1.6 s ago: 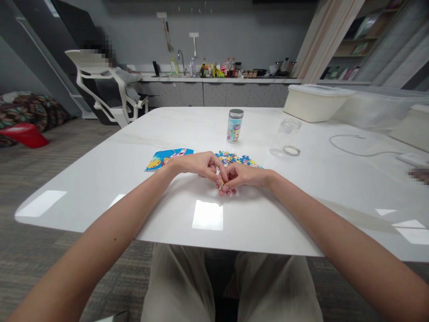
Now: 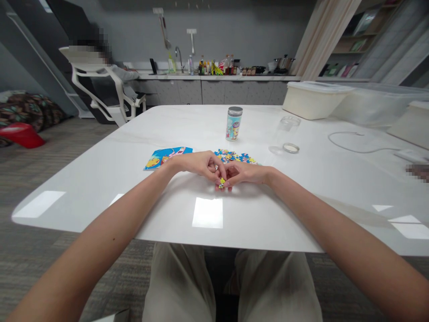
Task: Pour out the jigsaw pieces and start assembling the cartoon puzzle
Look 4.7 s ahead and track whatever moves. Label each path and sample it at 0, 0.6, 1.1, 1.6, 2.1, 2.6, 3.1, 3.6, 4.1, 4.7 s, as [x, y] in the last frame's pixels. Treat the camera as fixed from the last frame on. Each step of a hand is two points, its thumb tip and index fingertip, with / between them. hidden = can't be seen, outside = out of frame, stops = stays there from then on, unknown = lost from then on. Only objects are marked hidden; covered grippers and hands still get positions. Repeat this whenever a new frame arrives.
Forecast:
yellow patterned jigsaw piece: [222, 182] [223, 181] [223, 179] [223, 177] [229, 177] [228, 186] stops
left hand: [219, 185]/[222, 185] [221, 186]/[222, 184] [221, 184]/[220, 180] [223, 177]/[223, 176] [225, 168]/[218, 167] [218, 167]/[211, 171] [229, 185]/[229, 184] [226, 173]/[231, 171] [223, 173]/[226, 171] [224, 172]/[228, 170]
right hand: [223, 189]/[217, 184] [223, 188]/[218, 184] [222, 188]/[220, 184] [220, 178]/[222, 180] [229, 183]/[225, 183] [228, 183]/[227, 181] [240, 173]/[239, 173] [246, 168]/[240, 168] [236, 174]/[236, 171] [240, 171]/[243, 171]

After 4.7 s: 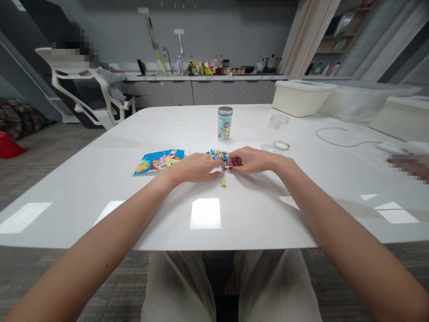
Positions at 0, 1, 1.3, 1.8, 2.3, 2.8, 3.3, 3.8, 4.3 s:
yellow patterned jigsaw piece: [223, 183] [223, 183] [224, 182] [224, 183] [224, 183] [225, 182] [220, 176] stops
dark red jigsaw piece: [229, 171] [233, 177] stops
left hand: [217, 174]/[221, 171] [223, 187]/[222, 183] [222, 186]/[222, 183] [222, 189]/[221, 185] [226, 191]/[221, 184] [224, 186]/[222, 182] [220, 179]/[214, 178] [218, 180]/[220, 175] [215, 177]/[211, 174]
right hand: [233, 171]/[236, 171] [235, 181]/[238, 178] [236, 182]/[231, 179] [234, 179]/[235, 179] [235, 184]/[237, 178] [237, 181]/[232, 179] [236, 177]/[233, 177] [233, 158]/[234, 163] [243, 146]/[240, 151]

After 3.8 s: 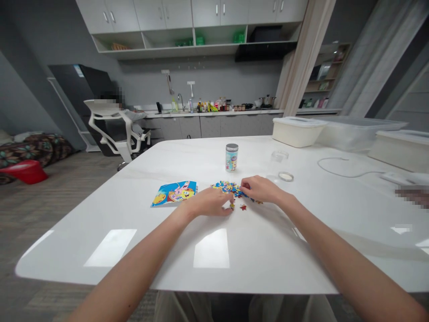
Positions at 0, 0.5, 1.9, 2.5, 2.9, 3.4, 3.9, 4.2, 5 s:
left hand: [229, 211]/[231, 206] [227, 208]/[222, 205] [219, 189]/[215, 191] [221, 191]/[215, 190] [221, 194]/[221, 192] [222, 196]/[226, 189] [222, 195]/[220, 194] [222, 196]/[221, 194] [222, 198]/[224, 193]
right hand: [242, 189]/[244, 193] [251, 177]/[249, 181] [245, 182]/[245, 184] [242, 185]/[244, 189] [241, 191]/[242, 191] [242, 193]/[239, 194] [240, 196]/[239, 196] [240, 197]/[238, 195] [246, 194]/[237, 194]

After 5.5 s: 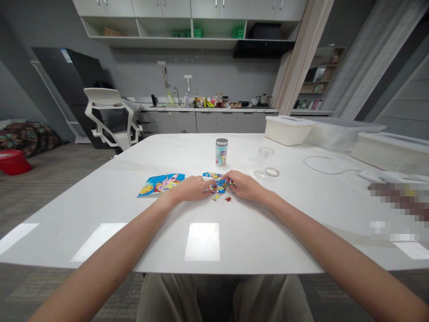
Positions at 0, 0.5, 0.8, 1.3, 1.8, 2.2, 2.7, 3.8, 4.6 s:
left hand: [209, 190]/[212, 186] [209, 190]/[212, 186] [210, 191]/[213, 187] [209, 191]/[214, 185] [217, 188]/[215, 184] [217, 191]/[215, 185] [216, 193]/[208, 195] [208, 202]/[205, 200] [211, 199]/[219, 194]
right hand: [233, 185]/[224, 182] [233, 184]/[227, 185] [233, 183]/[227, 181] [229, 183]/[226, 182] [223, 185]/[222, 184] [224, 188]/[221, 187] [224, 186]/[219, 187] [228, 184]/[223, 183] [229, 191]/[223, 192]

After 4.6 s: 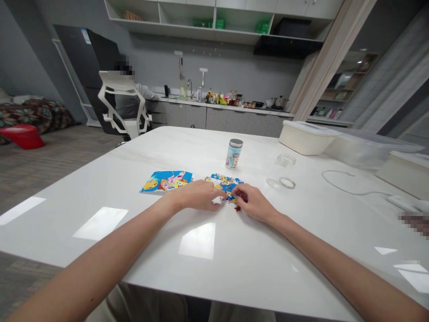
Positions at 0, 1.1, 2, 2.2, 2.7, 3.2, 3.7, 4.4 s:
blue jigsaw piece: hidden [226, 197] [224, 197] [225, 204] [227, 201] [232, 201] [230, 202] [229, 205]
left hand: [218, 205]/[227, 199] [224, 199]/[221, 197] [220, 198]/[219, 197] [221, 205]/[224, 202] [222, 199]/[222, 197] [217, 195]/[217, 194] [226, 204]/[225, 198] [224, 207]/[225, 208]
right hand: [239, 199]/[232, 198] [236, 199]/[233, 200] [237, 198]/[234, 199] [237, 198]/[234, 200] [236, 199]/[230, 198] [236, 198]/[231, 198] [233, 200]/[231, 200] [242, 209]/[236, 209]

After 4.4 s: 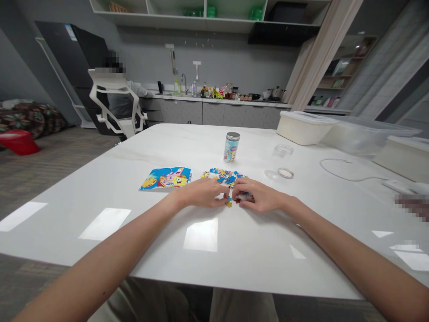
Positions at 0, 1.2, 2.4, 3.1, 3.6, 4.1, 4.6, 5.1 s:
left hand: [224, 201]/[224, 201] [225, 205]/[225, 200] [226, 210]/[225, 205] [226, 206]/[225, 203] [226, 204]/[227, 202] [223, 209]/[225, 204] [221, 203]/[226, 202] [223, 208]/[221, 207]
right hand: [241, 201]/[236, 202] [238, 199]/[231, 200] [239, 198]/[230, 197] [241, 197]/[227, 190] [238, 198]/[232, 200] stops

